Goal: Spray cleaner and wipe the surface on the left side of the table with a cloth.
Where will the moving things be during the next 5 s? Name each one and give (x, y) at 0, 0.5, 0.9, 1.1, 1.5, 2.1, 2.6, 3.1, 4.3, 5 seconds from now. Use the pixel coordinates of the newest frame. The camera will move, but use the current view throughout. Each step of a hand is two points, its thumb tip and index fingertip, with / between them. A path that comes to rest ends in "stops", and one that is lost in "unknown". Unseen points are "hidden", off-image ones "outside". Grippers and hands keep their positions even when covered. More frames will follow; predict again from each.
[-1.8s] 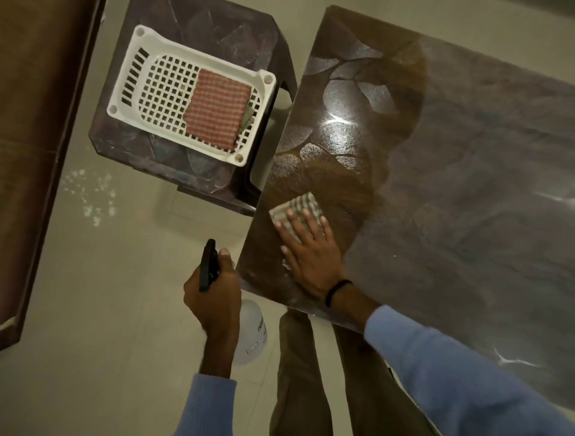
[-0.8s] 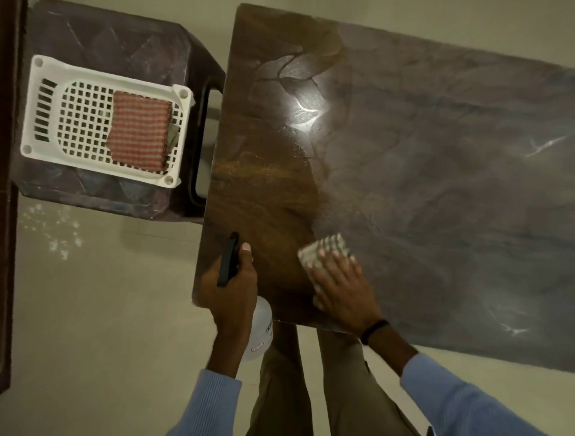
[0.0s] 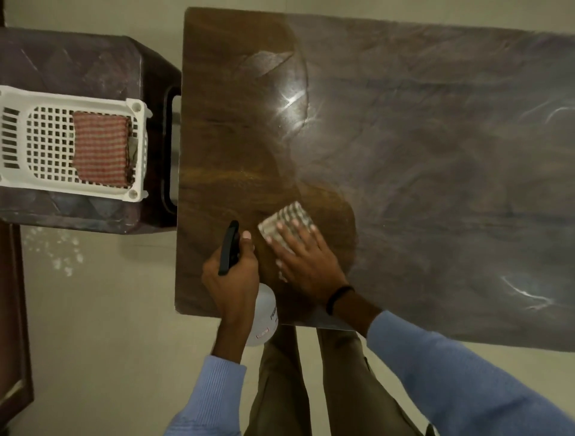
white spray bottle with black trigger: (263, 308) (281, 294) (286, 277) (292, 272) (294, 257) (293, 208) (281, 190) (270, 189) (313, 223) (395, 250)
folded green and white checked cloth: (288, 227) (296, 198) (328, 137) (310, 168) (318, 109) (337, 87) (378, 45) (362, 55) (444, 65) (422, 74)
left hand: (243, 232)/(249, 245) (261, 219)/(267, 232) (265, 203)/(266, 213) (271, 194)/(272, 205) (277, 173)/(269, 193) (293, 128)/(296, 150) (283, 114)/(285, 131) (267, 117)/(271, 132) (318, 151)/(320, 165) (385, 174)/(388, 191)
right hand: (283, 258)/(275, 231) (289, 231)/(284, 202) (305, 161)/(310, 131) (301, 200)/(297, 171) (297, 141)/(303, 108) (317, 117)/(322, 87) (345, 66)/(362, 37) (342, 87)/(348, 55) (412, 83)/(429, 56) (394, 104)/(400, 72)

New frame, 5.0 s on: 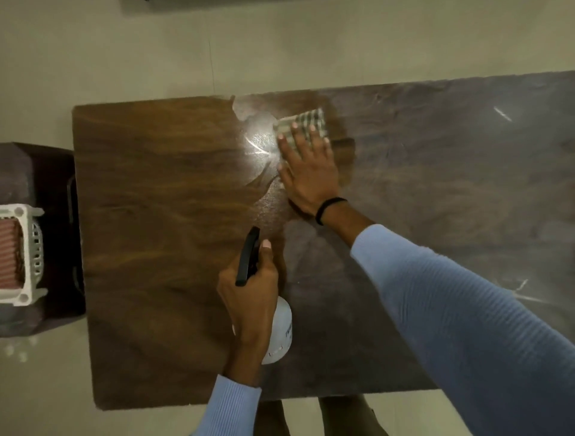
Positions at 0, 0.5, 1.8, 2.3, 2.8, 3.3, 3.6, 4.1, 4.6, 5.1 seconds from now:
white spray bottle with black trigger: (280, 324) (280, 351) outside outside outside outside outside outside (336, 408) (339, 384)
folded green and white checked cloth: (302, 133) (306, 169) (292, 296) (255, 341) (234, 346) (254, 328) (326, 338) (357, 337) (391, 282) (391, 277)
left hand: (264, 243)/(272, 259) (260, 267)/(265, 284) (240, 356)/(245, 369) (220, 376)/(227, 389) (206, 379)/(214, 396) (220, 378)/(227, 388) (253, 371)/(257, 385) (297, 348)/(298, 361) (350, 315)/(345, 333) (343, 292)/(340, 308)
right hand: (281, 164)/(283, 133) (291, 205)/(303, 164) (299, 335)/(284, 297) (253, 372)/(243, 343) (233, 376)/(219, 349) (245, 358)/(242, 327) (321, 369)/(319, 335) (346, 363)/(350, 333) (371, 297)/(384, 270) (372, 294)/(383, 266)

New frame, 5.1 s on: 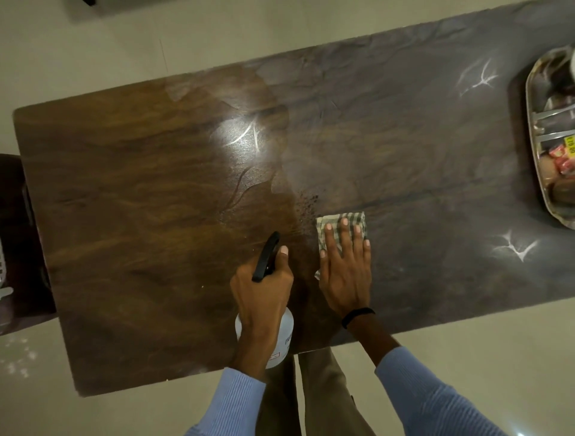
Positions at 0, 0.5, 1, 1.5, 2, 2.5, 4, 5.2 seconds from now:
white spray bottle with black trigger: (284, 331) (283, 316) (286, 295) (264, 277) (255, 247) (241, 238) (208, 231) (237, 253)
folded green and white checked cloth: (341, 234) (327, 227) (296, 203) (292, 148) (313, 102) (336, 96) (221, 112) (280, 163)
left hand: (282, 248)/(283, 263) (273, 233)/(277, 250) (275, 215)/(281, 234) (256, 197)/(260, 219) (246, 171)/(251, 191) (231, 163)/(237, 183) (200, 160)/(205, 181) (234, 172)/(238, 193)
right hand: (325, 252)/(333, 225) (320, 256)/(318, 225) (293, 232)/(287, 202) (281, 179)/(281, 147) (288, 121)/(304, 95) (315, 114)/(325, 88) (218, 142)/(208, 115) (271, 191)/(270, 160)

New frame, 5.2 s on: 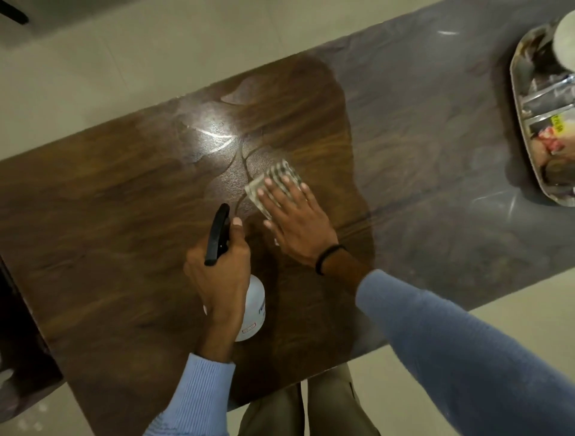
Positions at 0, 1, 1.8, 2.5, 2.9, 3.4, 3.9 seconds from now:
white spray bottle with black trigger: (253, 303) (305, 362) outside outside (412, 425) (397, 378) (391, 353)
folded green and white checked cloth: (275, 188) (347, 194) (342, 329) (408, 304) (383, 283) (421, 240) (421, 240)
left hand: (235, 218)/(242, 236) (283, 278)/(289, 294) (333, 358)/(333, 362) (372, 353)/(374, 360) (397, 337)/(397, 346) (385, 290)/(390, 313) (384, 271)/(386, 289)
right hand: (270, 219)/(263, 187) (329, 219)/(332, 189) (342, 355)/(332, 332) (403, 326)/(401, 301) (375, 311)/(373, 283) (402, 257)/(409, 230) (403, 257)/(410, 229)

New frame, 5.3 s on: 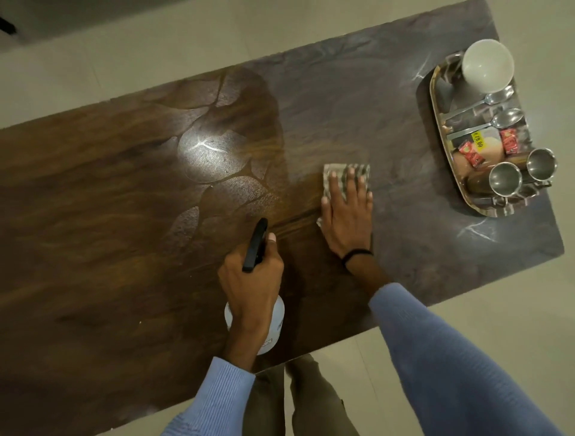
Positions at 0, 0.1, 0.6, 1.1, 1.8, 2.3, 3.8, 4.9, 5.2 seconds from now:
white spray bottle with black trigger: (275, 318) (274, 313) (280, 293) (292, 260) (293, 242) (288, 235) (314, 263) (343, 301) (344, 318)
folded green and white checked cloth: (346, 184) (330, 164) (338, 149) (329, 138) (322, 76) (300, 62) (364, 100) (390, 169) (353, 234)
left hand: (270, 236)/(273, 257) (268, 231)/(271, 252) (262, 218)/(267, 236) (263, 189)/(270, 213) (261, 175)/(270, 191) (258, 175)/(266, 185) (283, 197)/(292, 206) (315, 226)/(324, 237) (320, 239)/(328, 250)
right hand: (326, 200)/(335, 176) (309, 179)/(319, 155) (321, 164)/(327, 140) (319, 159)/(318, 134) (304, 97)/(309, 69) (291, 80)/(290, 55) (348, 125)/(351, 94) (377, 191)/(378, 164) (341, 258)/(339, 230)

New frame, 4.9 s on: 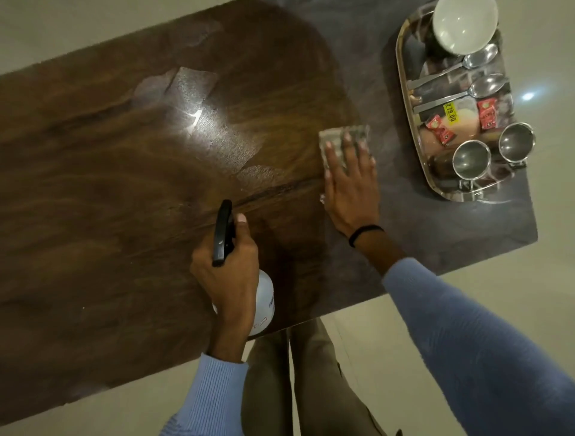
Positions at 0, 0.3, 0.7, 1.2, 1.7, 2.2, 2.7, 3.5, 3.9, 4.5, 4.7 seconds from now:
white spray bottle with black trigger: (263, 298) (261, 316) (257, 355) (267, 364) (298, 352) (351, 330) (369, 308) (357, 299) (347, 275) (300, 226) (283, 219)
folded green and white checked cloth: (345, 148) (303, 220) (350, 253) (367, 251) (376, 234) (374, 242) (387, 235) (370, 184) (340, 98) (310, 51) (340, 68)
left hand: (238, 216)/(247, 229) (241, 231)/(248, 244) (243, 269)/(248, 279) (253, 281)/(256, 291) (284, 274)/(284, 281) (350, 250)/(348, 257) (364, 233)/(368, 251) (336, 222)/(339, 233) (328, 200)/(334, 210) (285, 154)/(290, 175) (268, 149)/(274, 162)
right hand: (331, 173)/(333, 142) (290, 245)/(288, 215) (333, 272)/(337, 242) (350, 267)/(358, 238) (359, 254)/(365, 225) (359, 262)/(363, 234) (368, 254)/(375, 226) (360, 209)/(359, 178) (323, 124)/(325, 91) (301, 80)/(298, 43) (333, 95)/(327, 62)

